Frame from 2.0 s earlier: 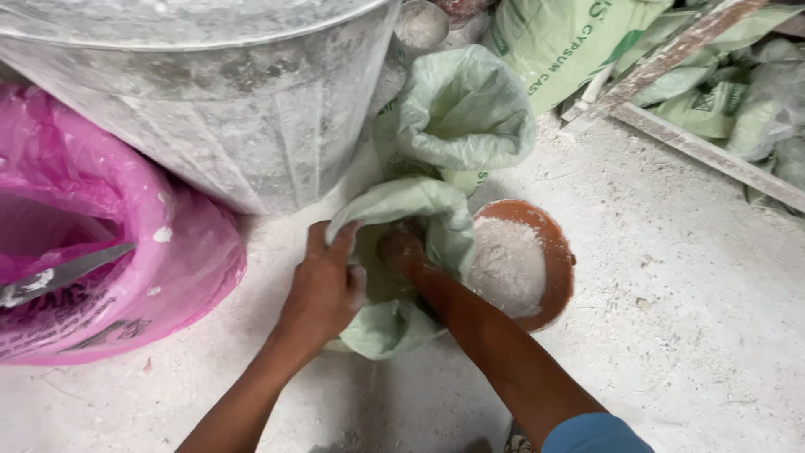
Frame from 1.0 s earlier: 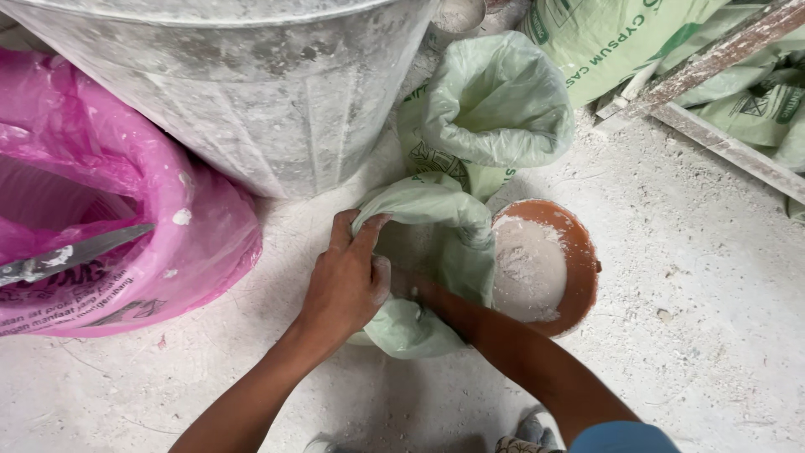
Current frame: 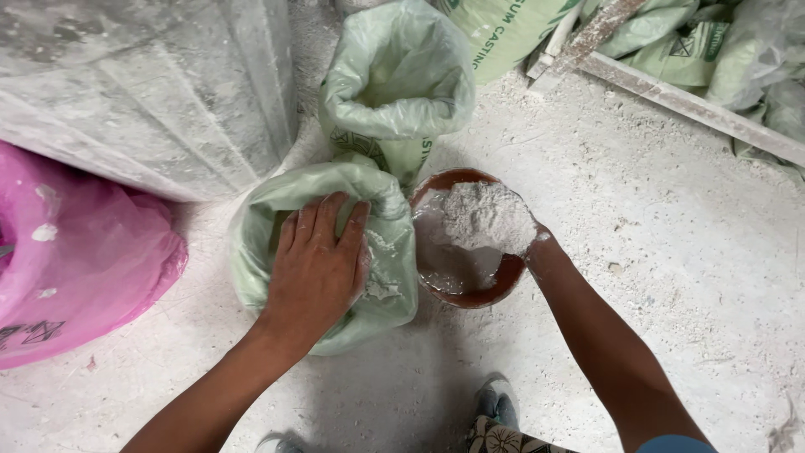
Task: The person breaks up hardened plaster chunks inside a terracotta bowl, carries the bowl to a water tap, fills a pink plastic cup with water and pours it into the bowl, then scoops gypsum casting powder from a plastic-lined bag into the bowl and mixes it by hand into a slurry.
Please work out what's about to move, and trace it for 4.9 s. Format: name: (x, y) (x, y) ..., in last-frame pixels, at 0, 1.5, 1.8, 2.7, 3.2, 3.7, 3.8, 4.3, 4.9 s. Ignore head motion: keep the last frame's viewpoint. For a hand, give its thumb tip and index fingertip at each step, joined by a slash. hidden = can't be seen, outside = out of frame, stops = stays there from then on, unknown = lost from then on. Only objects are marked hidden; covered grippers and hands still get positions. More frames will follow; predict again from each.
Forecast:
left hand: (361, 246)/(359, 203) (267, 252)/(276, 194) (268, 258)/(275, 200) (339, 235)/(334, 196) (402, 317)/(423, 291) (398, 337)/(420, 310) (393, 329)/(416, 300) (390, 361)/(389, 350) (356, 374)/(347, 369)
right hand: (455, 195)/(442, 194) (321, 297)/(318, 285) (316, 253)/(317, 241) (328, 247)/(317, 243) (465, 205)/(455, 205) (469, 219)/(461, 205) (462, 223)/(456, 222) (378, 209)/(374, 204) (291, 295)/(278, 293)

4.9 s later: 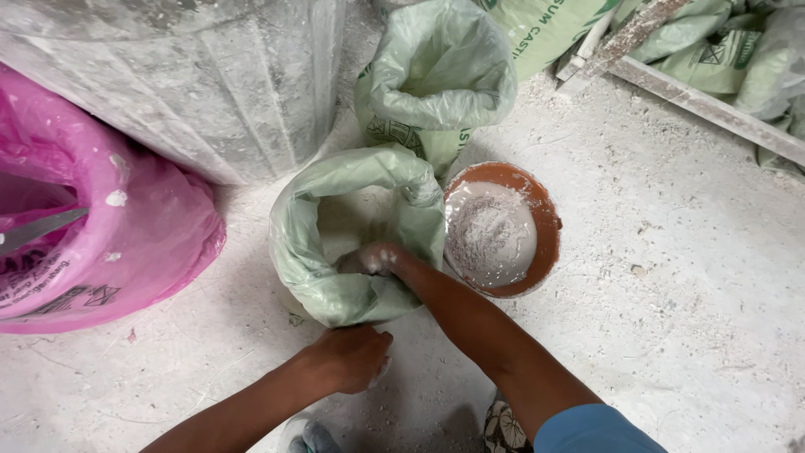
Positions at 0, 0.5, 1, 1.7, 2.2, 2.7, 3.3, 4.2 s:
terracotta bowl: (499, 229) (499, 229) (499, 229) (497, 237) (705, 426) outside outside outside
left hand: (381, 361)/(371, 356) (410, 350)/(411, 320) (441, 318)/(427, 286) (460, 260)/(451, 264) (547, 418)/(510, 424) outside outside unknown
right hand: (318, 282)/(304, 279) (460, 192)/(446, 199) (479, 215)/(473, 210) (510, 205)/(524, 212) (727, 382)/(743, 420) outside outside outside

